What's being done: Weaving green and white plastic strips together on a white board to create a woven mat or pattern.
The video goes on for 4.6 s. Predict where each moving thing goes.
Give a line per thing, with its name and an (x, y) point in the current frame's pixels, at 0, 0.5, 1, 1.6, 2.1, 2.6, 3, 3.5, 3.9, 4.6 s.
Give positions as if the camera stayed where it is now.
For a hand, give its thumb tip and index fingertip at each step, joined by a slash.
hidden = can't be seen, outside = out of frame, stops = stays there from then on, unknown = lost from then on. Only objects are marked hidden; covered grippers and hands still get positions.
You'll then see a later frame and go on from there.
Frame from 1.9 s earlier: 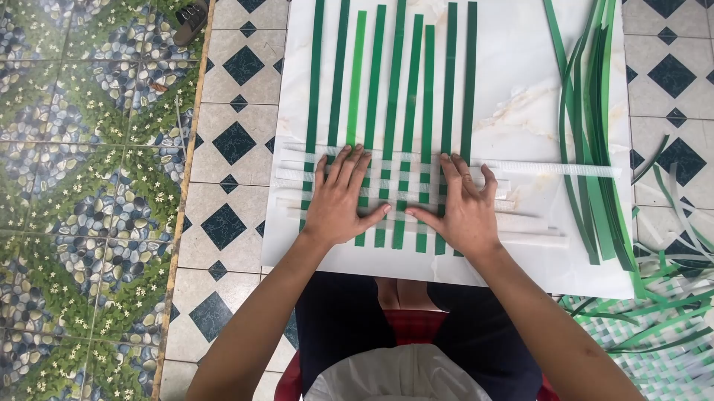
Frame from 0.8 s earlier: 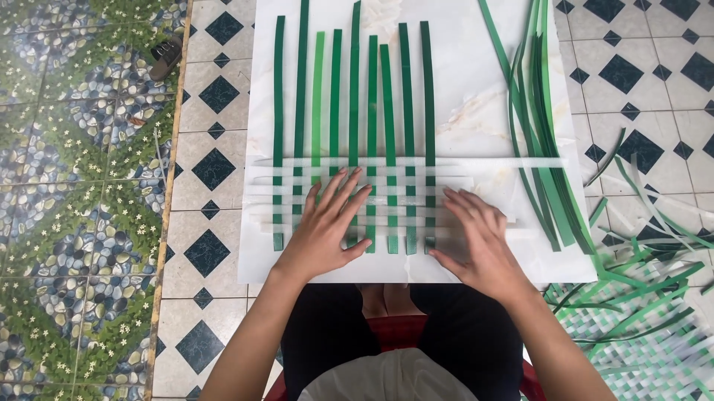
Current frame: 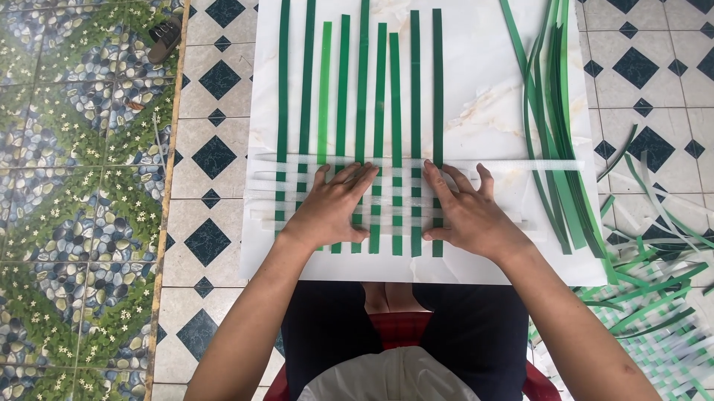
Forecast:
bundle of green plastic strips: (553, 128) (553, 128) (553, 128) (553, 128) (553, 128) (553, 128) (553, 128) (553, 128) (553, 128) (551, 111)
left hand: (364, 238)/(376, 171) (364, 238)/(374, 171) (365, 239)/(374, 170) (366, 238)/(367, 155) (273, 243)/(281, 149) (276, 245)/(290, 150) (273, 243)/(285, 151) (323, 260)/(303, 155) (429, 382)/(434, 339) (423, 352)/(426, 317)
right hand: (424, 240)/(427, 164) (425, 246)/(429, 152) (435, 257)/(435, 154) (437, 255)/(434, 155) (437, 254)/(432, 156) (432, 257)/(432, 155) (436, 251)/(449, 145) (438, 265)/(470, 172) (595, 229)/(617, 221) (554, 206)/(574, 217)

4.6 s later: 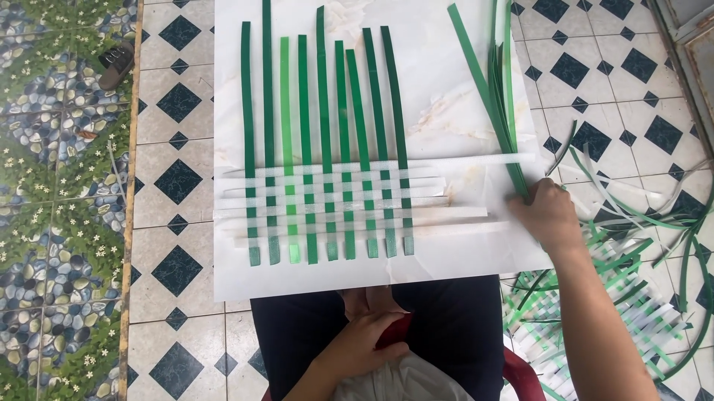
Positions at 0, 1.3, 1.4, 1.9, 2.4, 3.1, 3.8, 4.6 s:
bundle of green plastic strips: (500, 111) (669, 230) (672, 230) (626, 147) (523, 82) (459, 58) (464, 73) (478, 97)
right hand: (513, 198)/(531, 207) (612, 294)/(587, 313) (615, 298)/(600, 326) (565, 286)/(560, 272) (552, 188)/(561, 196) (507, 124)/(514, 107) (522, 109)/(515, 104) (602, 97)/(597, 104)

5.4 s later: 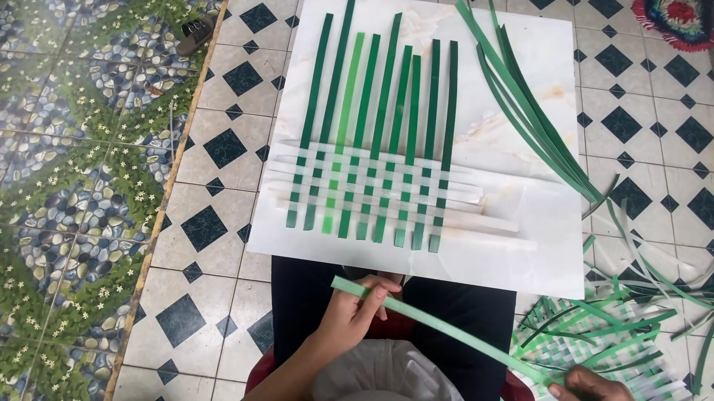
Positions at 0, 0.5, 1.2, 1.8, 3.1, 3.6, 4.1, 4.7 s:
light green plastic strip: (491, 351) (494, 328) (590, 225) (538, 242) hidden hidden (557, 366) (534, 294)
left hand: (382, 292)/(398, 292) (399, 266)/(416, 276) (428, 219)/(421, 178) (423, 221)/(415, 180) (424, 222)/(415, 183) (501, 321)/(494, 264) (471, 281)/(481, 292) (462, 230)/(451, 221)
right hand: (549, 388)/outside (533, 364)/(531, 362) (558, 305)/(556, 282) (517, 295)/(519, 279) unknown

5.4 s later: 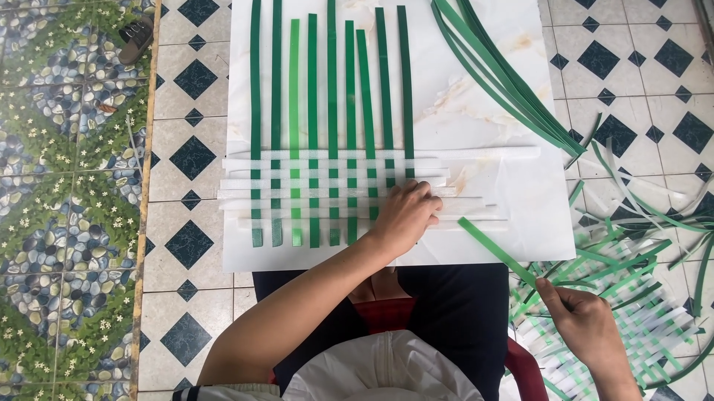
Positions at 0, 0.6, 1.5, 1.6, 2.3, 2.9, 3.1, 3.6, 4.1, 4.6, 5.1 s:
light green plastic strip: (531, 280) (512, 278) (509, 271) (508, 271) (511, 268) (507, 268) (504, 264) (495, 258) (494, 259) (503, 252) (505, 259)
left hand: (436, 221)/(433, 212) (436, 221)/(441, 205) (442, 218)/(434, 210) (442, 218)/(433, 210) (443, 218)/(432, 205) (443, 217)/(433, 205) (436, 206)/(430, 206) (438, 208)/(438, 181) (436, 207)/(438, 185) (435, 206)/(436, 190) (435, 207)/(436, 191)
right hand: (537, 283)/(577, 321) (516, 283)/(533, 308) (512, 277)/(531, 306) (510, 275)/(537, 307) (515, 267)/(548, 306) (511, 265)/(544, 300) (506, 260)/(538, 297) (497, 260)/(505, 274) (499, 263)/(507, 284) (508, 253)/(518, 290) (508, 263)/(530, 300)

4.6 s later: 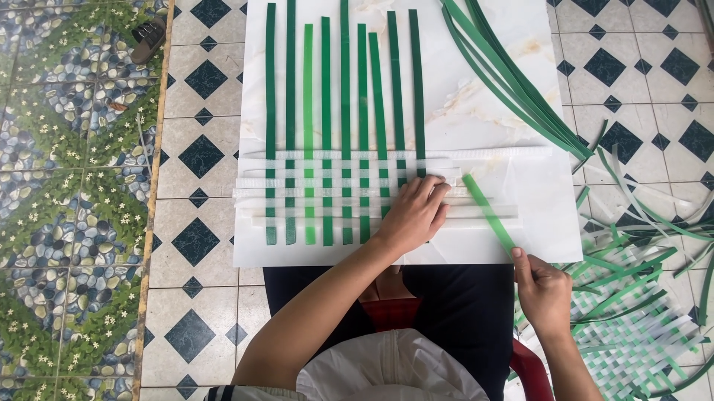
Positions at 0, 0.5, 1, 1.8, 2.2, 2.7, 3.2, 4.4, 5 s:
light green plastic strip: (513, 251) (515, 258) (501, 263) (505, 261) (508, 264) (509, 264) (500, 253) stops
left hand: (446, 204)/(448, 189) (446, 205)/(447, 189) (449, 205)/(449, 184) (444, 205)/(451, 188) (443, 205)/(451, 189) (444, 205)/(451, 190) (444, 204)/(452, 188) (424, 174)/(433, 167) (419, 177)/(438, 169)
right hand: (518, 252)/(527, 289) (519, 262)/(540, 299) (507, 268)/(519, 295) (512, 265)/(519, 296) (514, 268)/(524, 301) (516, 268)/(523, 297) (502, 256)/(512, 286) (496, 247)/(528, 279) (502, 248)/(535, 280)

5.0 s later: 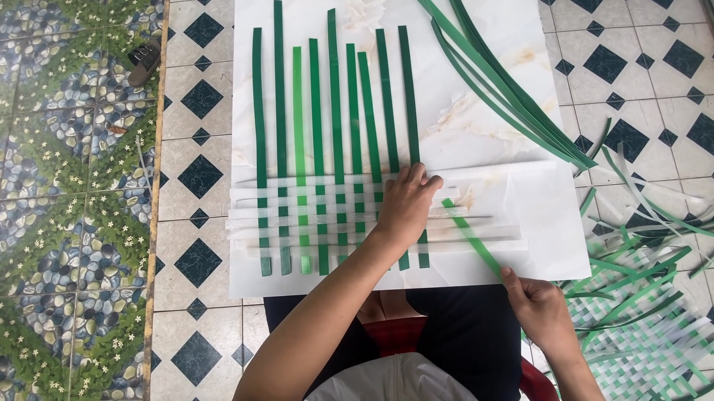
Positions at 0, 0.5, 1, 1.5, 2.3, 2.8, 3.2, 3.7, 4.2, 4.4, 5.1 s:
light green plastic strip: (501, 273) (486, 264) (490, 263) (503, 259) (503, 275) (488, 276) (480, 276) (483, 281) (512, 289) (513, 294) (489, 294)
left hand: (414, 199)/(434, 190) (425, 201)/(438, 187) (424, 199)/(437, 191) (421, 201)/(438, 191) (421, 200)/(438, 190) (423, 201)/(438, 191) (446, 219)/(438, 194) (434, 216)/(437, 191) (438, 216)/(437, 191) stops
right hand: (504, 272)/(540, 306) (491, 271)/(502, 290) (495, 270)/(498, 295) (507, 262)/(517, 299) (507, 280)/(532, 316) (491, 281)/(508, 318) (485, 282)/(498, 312) (487, 287)/(505, 320) (514, 295)/(534, 333) (517, 299)/(536, 339) (494, 298)/(510, 333)

